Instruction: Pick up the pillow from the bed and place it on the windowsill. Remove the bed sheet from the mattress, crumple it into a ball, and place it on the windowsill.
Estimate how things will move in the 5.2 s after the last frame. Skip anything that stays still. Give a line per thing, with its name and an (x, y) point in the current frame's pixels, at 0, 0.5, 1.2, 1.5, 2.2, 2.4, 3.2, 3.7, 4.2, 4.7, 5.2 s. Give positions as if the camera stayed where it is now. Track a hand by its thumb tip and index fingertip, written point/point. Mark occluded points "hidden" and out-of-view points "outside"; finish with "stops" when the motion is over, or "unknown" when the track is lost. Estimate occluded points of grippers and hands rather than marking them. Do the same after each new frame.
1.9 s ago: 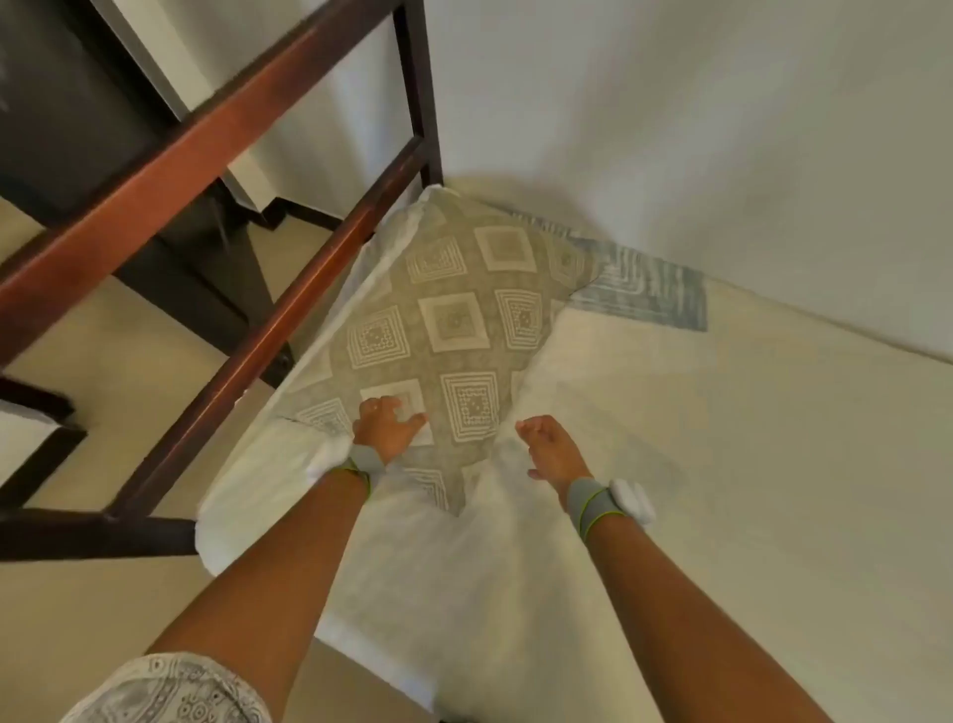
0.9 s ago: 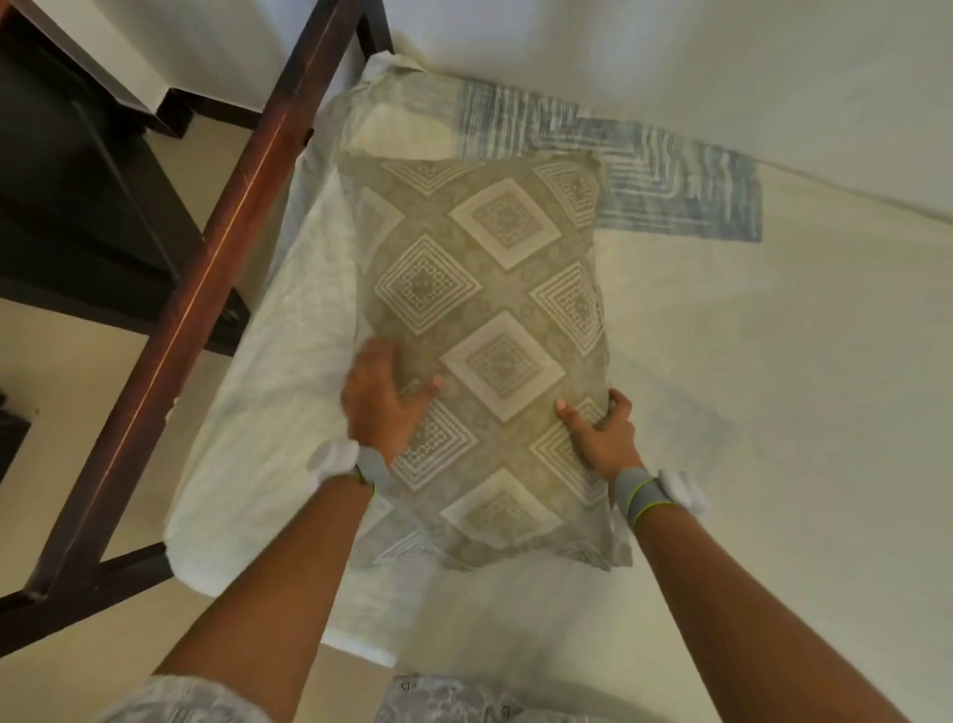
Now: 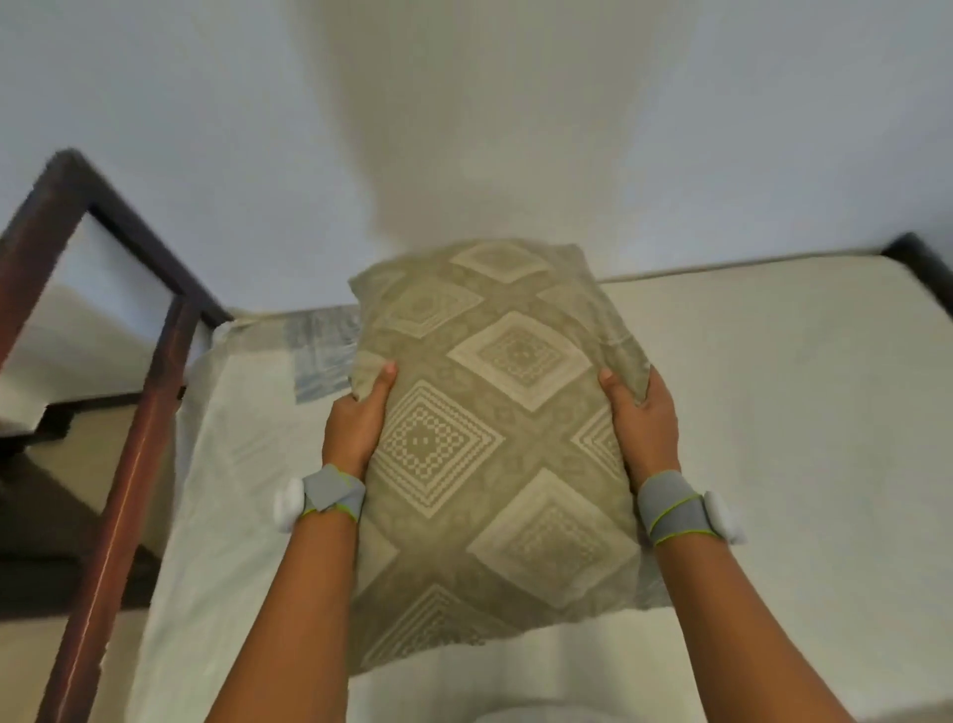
olive diamond-patterned pillow: (499, 447) outside outside outside outside outside outside outside stops
cream bed sheet with blue patch: (744, 447) (744, 447) (744, 447) (744, 447) (744, 447) (744, 447) (744, 447) (744, 447) (744, 447) outside outside
left hand: (412, 351)/(410, 377) outside outside outside outside outside outside outside outside outside outside
right hand: (634, 370)/(645, 352) outside unknown

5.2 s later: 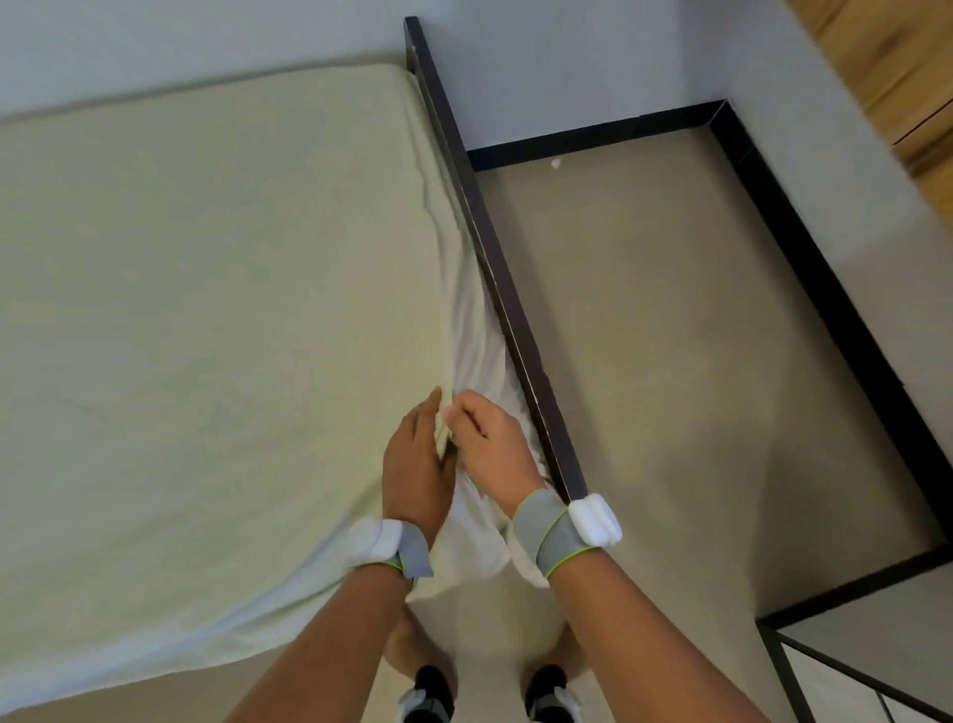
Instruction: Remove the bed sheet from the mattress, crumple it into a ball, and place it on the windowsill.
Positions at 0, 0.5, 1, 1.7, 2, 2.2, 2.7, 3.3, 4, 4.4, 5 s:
cream bed sheet with blue patch: (238, 373) outside outside outside outside outside hidden hidden hidden hidden hidden
left hand: (441, 435)/(429, 392) (308, 355)/(354, 352) outside/(46, 89) outside outside unknown
right hand: (444, 407)/(458, 432) (410, 250)/(375, 298) (19, 25)/outside outside (6, 210)/(41, 123) (2, 158)/(21, 167) unknown

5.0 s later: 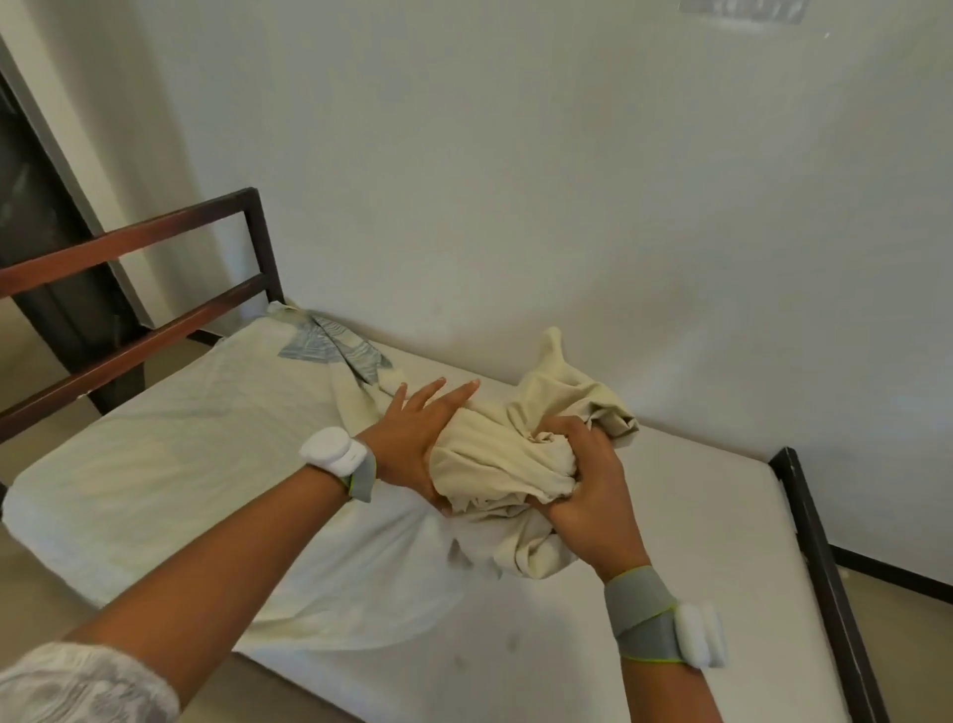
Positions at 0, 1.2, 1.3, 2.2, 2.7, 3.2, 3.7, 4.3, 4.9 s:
cream bed sheet with blue patch: (357, 477) (275, 378) (278, 365) (322, 303) (300, 291) (248, 293) (228, 348) (212, 363) (167, 309)
left hand: (454, 506)/(471, 381) (397, 344)/(402, 353) (391, 342)/(402, 340) (315, 291)/(314, 308) (314, 249)/(312, 256) (279, 298)/(287, 285) (233, 383)/(230, 302) (201, 353)/(193, 370) (162, 268)/(174, 274)
right hand: (513, 479)/(529, 433) (388, 377)/(400, 328) (389, 365)/(402, 341) (373, 310)/(380, 293) (277, 313)/(345, 293) (294, 297)/(341, 306) (269, 356)/(312, 352) (263, 352)/(315, 355) (142, 332)/(217, 331)

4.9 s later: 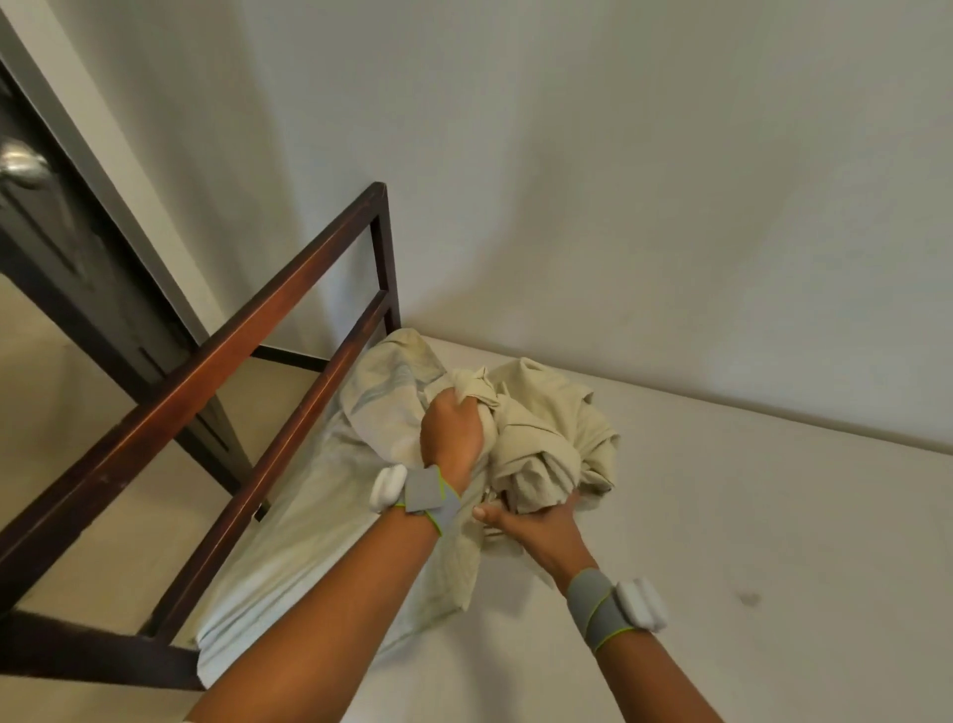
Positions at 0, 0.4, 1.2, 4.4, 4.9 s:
cream bed sheet with blue patch: (476, 455) (415, 443) (486, 435) hidden hidden
left hand: (467, 394)/(462, 391) (501, 441)/(475, 422) (443, 457)/(401, 389) unknown
right hand: (473, 509)/(526, 463) (468, 468)/(500, 462) (605, 439)/(619, 422) unknown

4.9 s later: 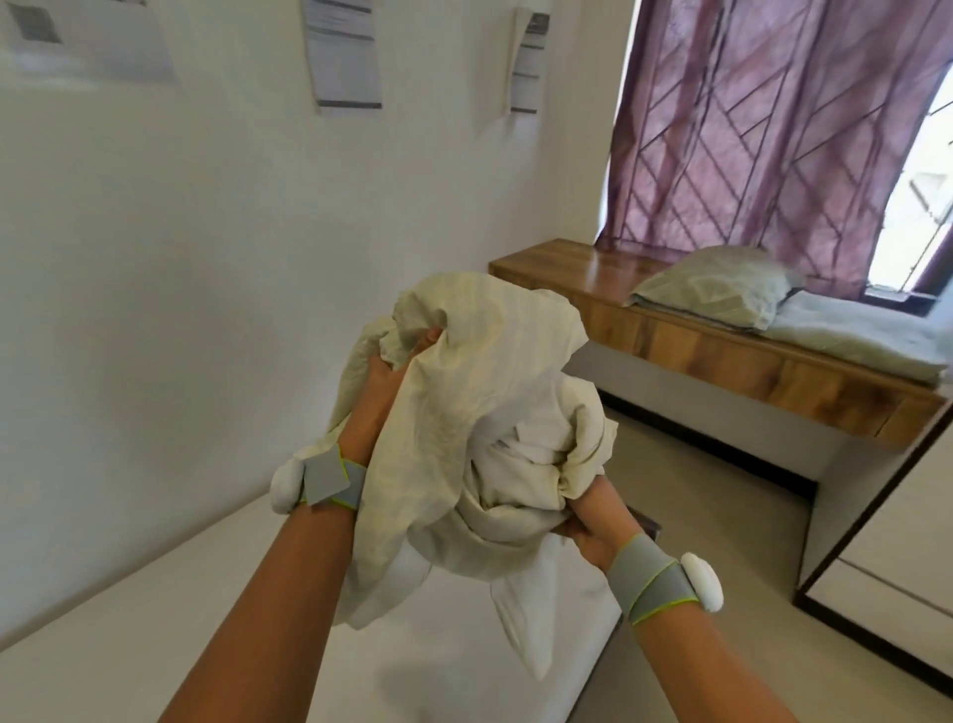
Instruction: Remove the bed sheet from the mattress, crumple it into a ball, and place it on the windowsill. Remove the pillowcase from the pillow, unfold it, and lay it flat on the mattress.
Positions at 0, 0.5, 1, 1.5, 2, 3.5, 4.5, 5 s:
cream bed sheet with blue patch: hidden (636, 327) (687, 266) (655, 231) (613, 221) (582, 267) stops
olive diamond-patterned cloth: (861, 334) (861, 334) (861, 334) (861, 334) (861, 334) (861, 334) (861, 307) (892, 236)

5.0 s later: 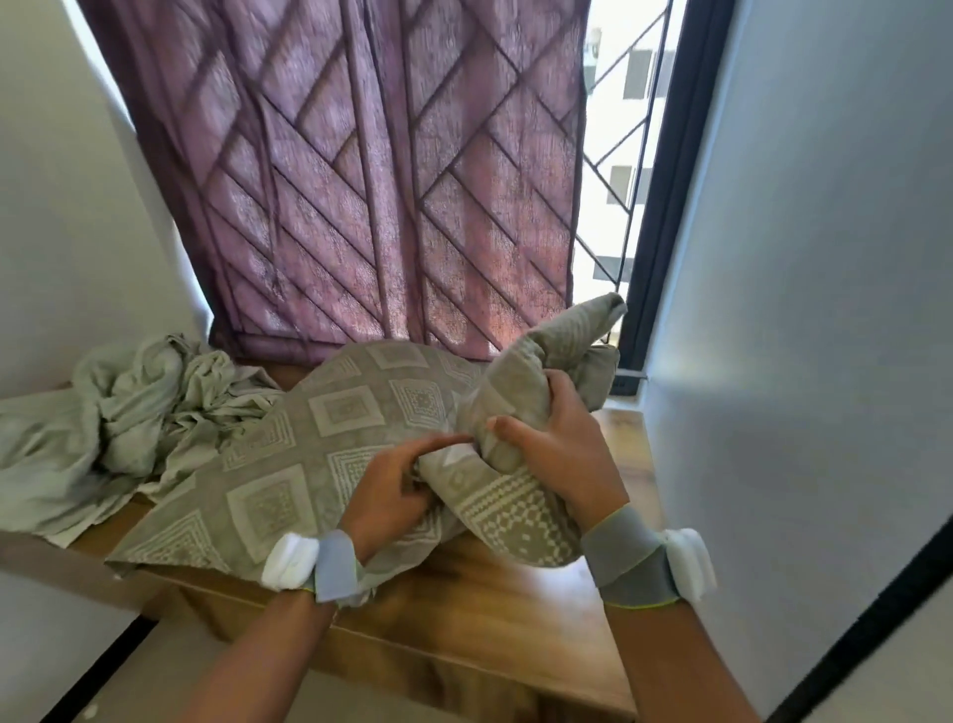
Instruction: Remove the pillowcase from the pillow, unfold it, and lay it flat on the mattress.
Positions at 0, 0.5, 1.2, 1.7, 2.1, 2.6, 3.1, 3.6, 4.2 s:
olive diamond-patterned cloth: (514, 440) outside hidden hidden hidden hidden hidden hidden hidden
left hand: (445, 483)/(465, 437) outside unknown
right hand: (488, 418)/(517, 376) outside/(29, 670) unknown

